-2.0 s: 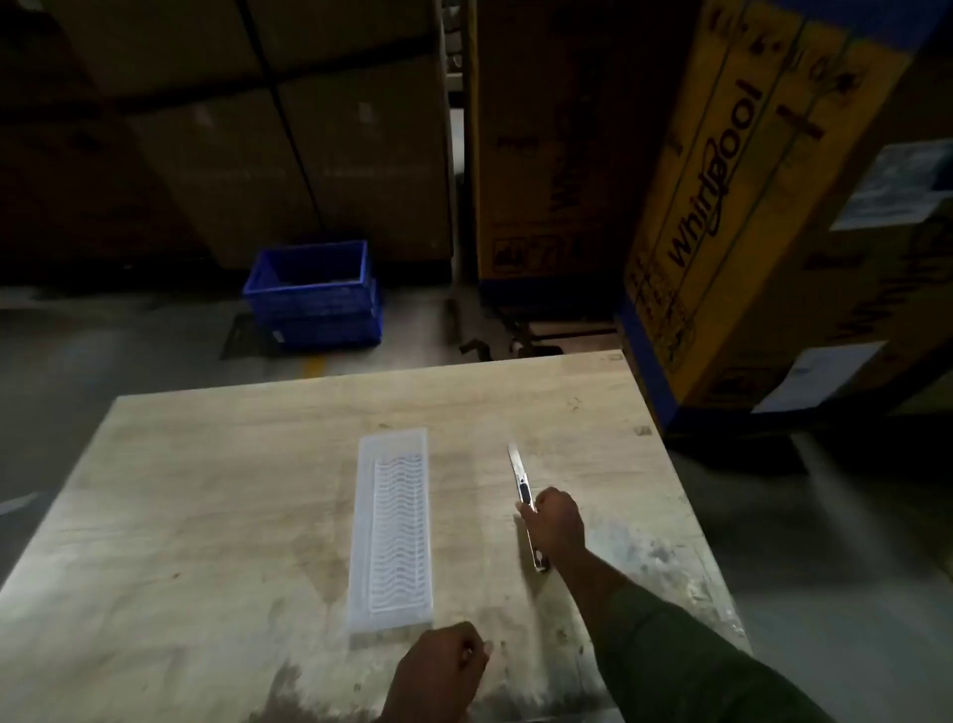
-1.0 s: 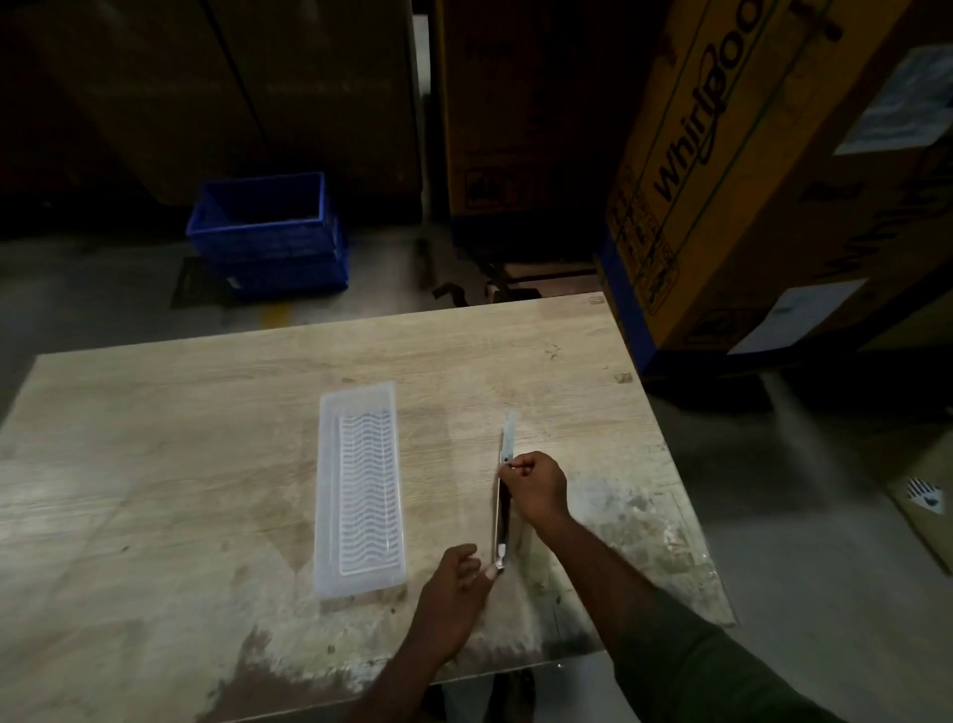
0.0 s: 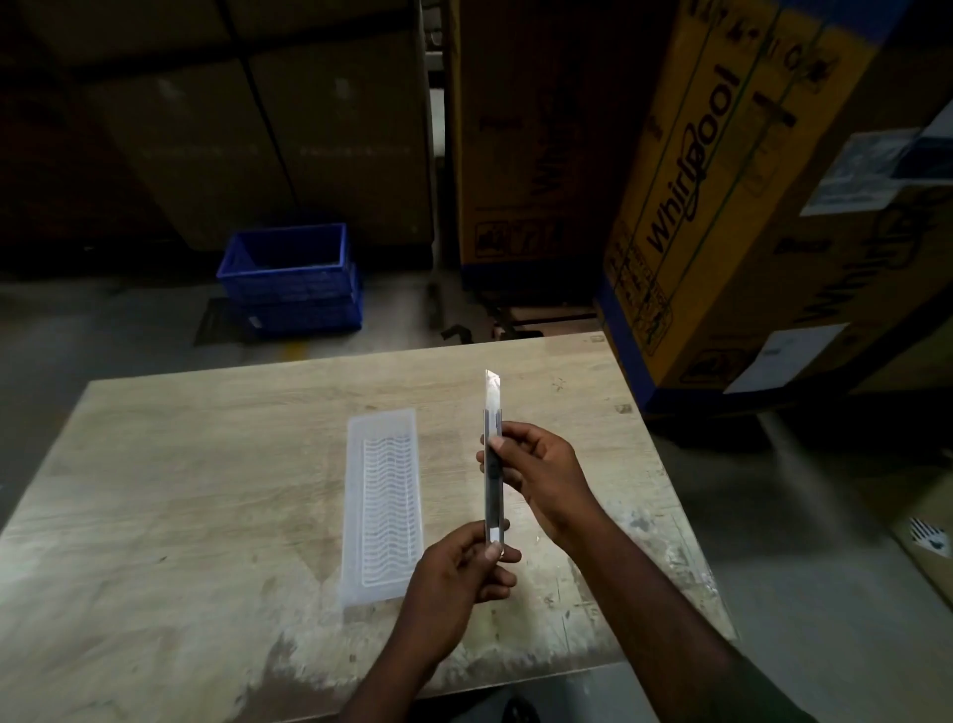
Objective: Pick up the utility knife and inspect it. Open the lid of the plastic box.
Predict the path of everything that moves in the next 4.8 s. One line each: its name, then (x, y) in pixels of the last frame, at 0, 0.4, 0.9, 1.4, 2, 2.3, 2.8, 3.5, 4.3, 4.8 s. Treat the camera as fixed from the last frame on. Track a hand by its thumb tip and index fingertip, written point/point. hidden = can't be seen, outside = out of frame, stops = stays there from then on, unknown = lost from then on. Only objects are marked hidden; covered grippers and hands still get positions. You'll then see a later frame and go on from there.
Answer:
metal utility knife: (493, 477) (472, 469) (471, 477) (476, 506) (432, 521) (434, 520) (442, 512) (435, 511) (438, 520) (438, 520)
clear plastic box with wavy ribbed bottom: (384, 513) (384, 513) (384, 513) (384, 513) (384, 508) (383, 509) (382, 508) (383, 513) (359, 547) (355, 540)
translucent plastic lid: (381, 504) (381, 504) (381, 504) (381, 504) (382, 501) (382, 502) (379, 500) (379, 506) (352, 541) (348, 533)
left hand: (493, 547)/(509, 528) (473, 535)/(490, 515) (473, 544)/(490, 528) (406, 574)/(416, 575) (366, 563)/(344, 565) (366, 562)/(346, 566) (366, 564)/(347, 567) (357, 570)/(343, 566) (288, 577)/(273, 603) (298, 560)/(253, 581)
right hand: (495, 442)/(487, 431) (473, 476)/(471, 454) (475, 487)/(464, 474) (477, 511)/(463, 510) (417, 530)/(426, 526) (405, 538)/(426, 530) (439, 509)/(437, 527) (437, 504)/(441, 509) (417, 489)/(444, 484) (419, 496)/(450, 482)

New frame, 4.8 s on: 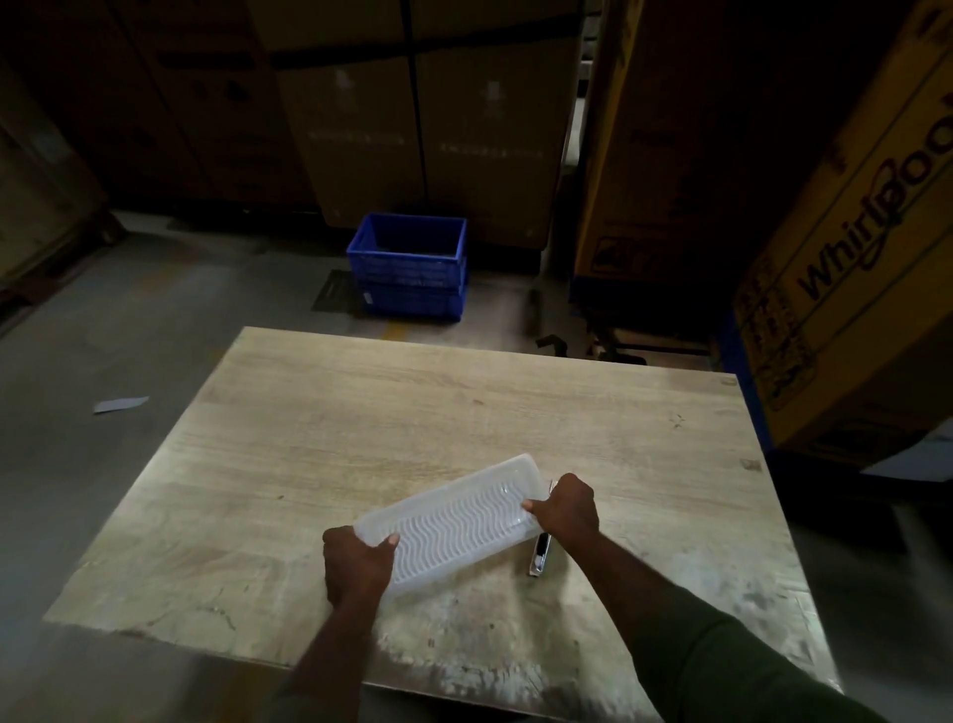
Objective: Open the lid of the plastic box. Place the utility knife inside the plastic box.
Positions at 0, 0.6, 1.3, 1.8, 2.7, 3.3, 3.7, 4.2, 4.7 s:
metal utility knife: (543, 535) (543, 535) (543, 535) (543, 535) (548, 527) (548, 540) (563, 524) (503, 531) (510, 535)
clear plastic box with wavy ribbed bottom: (451, 529) (454, 532) (452, 523) (446, 528) (446, 528) (455, 526) (476, 537) (510, 542) (512, 541)
translucent plastic lid: (450, 522) (452, 524) (451, 510) (434, 503) (293, 526) stops
left hand: (402, 534)/(358, 542) (395, 514)/(349, 530) (392, 500)/(358, 507) (339, 502)/(345, 498) (285, 606)/(290, 608) (368, 545)/(354, 537) (410, 589)/(404, 601) (472, 645)/(478, 648) (481, 636)/(483, 642)
right hand: (522, 504)/(554, 497) (521, 503)/(553, 495) (526, 496)/(559, 496) (552, 468)/(564, 490) (546, 562)/(557, 561) (537, 573)/(545, 578) (541, 546)/(536, 556) (486, 558)/(485, 555) (488, 576)/(529, 559)

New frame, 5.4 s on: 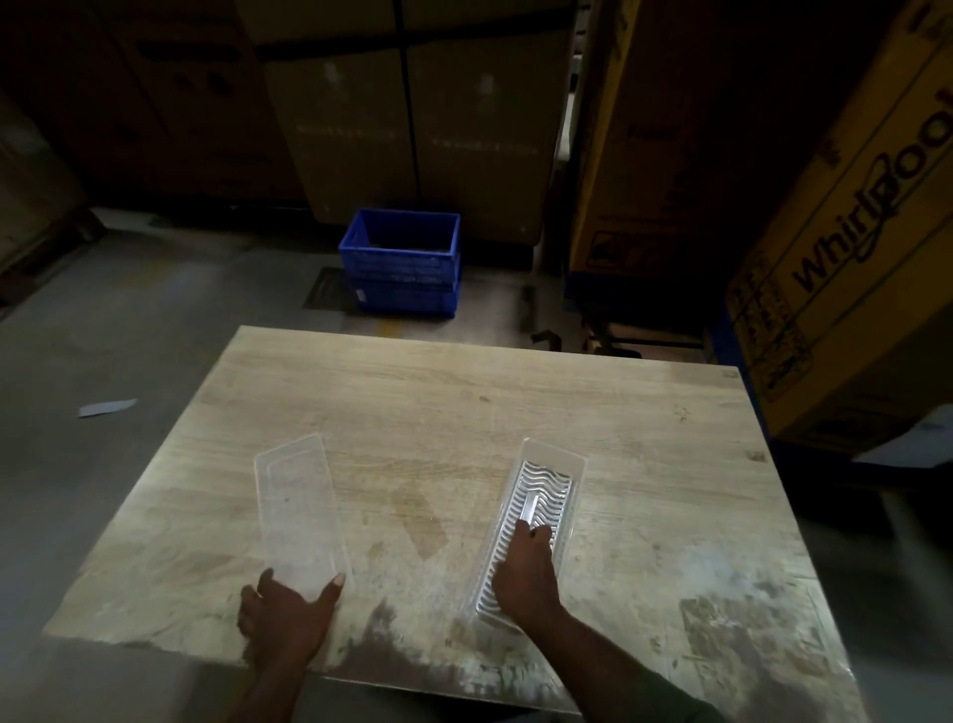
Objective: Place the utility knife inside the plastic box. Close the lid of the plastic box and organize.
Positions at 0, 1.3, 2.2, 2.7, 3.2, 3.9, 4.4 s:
metal utility knife: (526, 522) (519, 535) (519, 525) (501, 508) (500, 507) (510, 499) (534, 446)
clear plastic box with wavy ribbed bottom: (530, 537) (521, 536) (524, 533) (496, 505) (498, 504) (509, 494) (536, 437)
translucent plastic lid: (301, 520) (529, 531) (531, 524) (500, 495) (502, 492) (514, 480) (543, 425)
left hand: (344, 585)/(273, 585) (544, 635)/(487, 558) (517, 637)/(486, 549) (421, 510)/(406, 507) (409, 500)/(411, 499) (421, 439)/(442, 455) (429, 378)/(441, 401)
right hand: (509, 564)/(517, 530) (544, 561)/(546, 566) (540, 561)/(578, 543) (567, 482)/(580, 478) (580, 469)/(586, 480) (593, 440)/(571, 467) (645, 393)/(611, 410)

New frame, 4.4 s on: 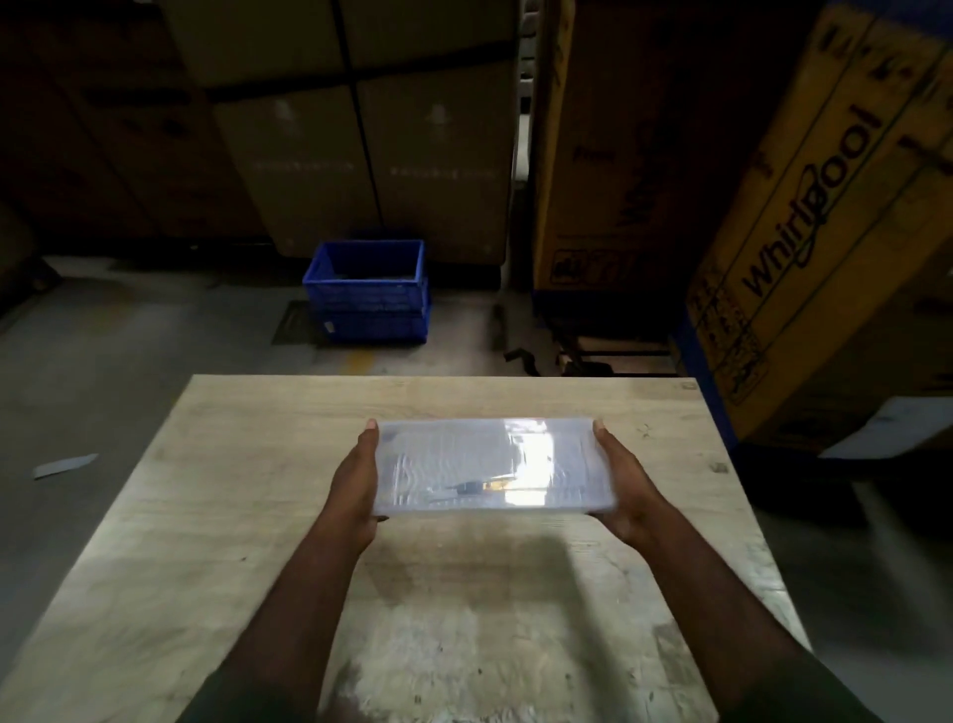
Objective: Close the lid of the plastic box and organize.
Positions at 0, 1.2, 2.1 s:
metal utility knife: (485, 486) (524, 530) (510, 560)
clear plastic box with wavy ribbed bottom: (493, 473) (533, 514) (502, 547)
translucent plastic lid: (493, 464) (533, 505) (502, 538)
left hand: (375, 424)/(392, 445) (513, 458)/(500, 463) (489, 528)/(488, 494)
right hand: (592, 423)/(565, 439) (482, 546)/(502, 511) (495, 584)/(493, 575)

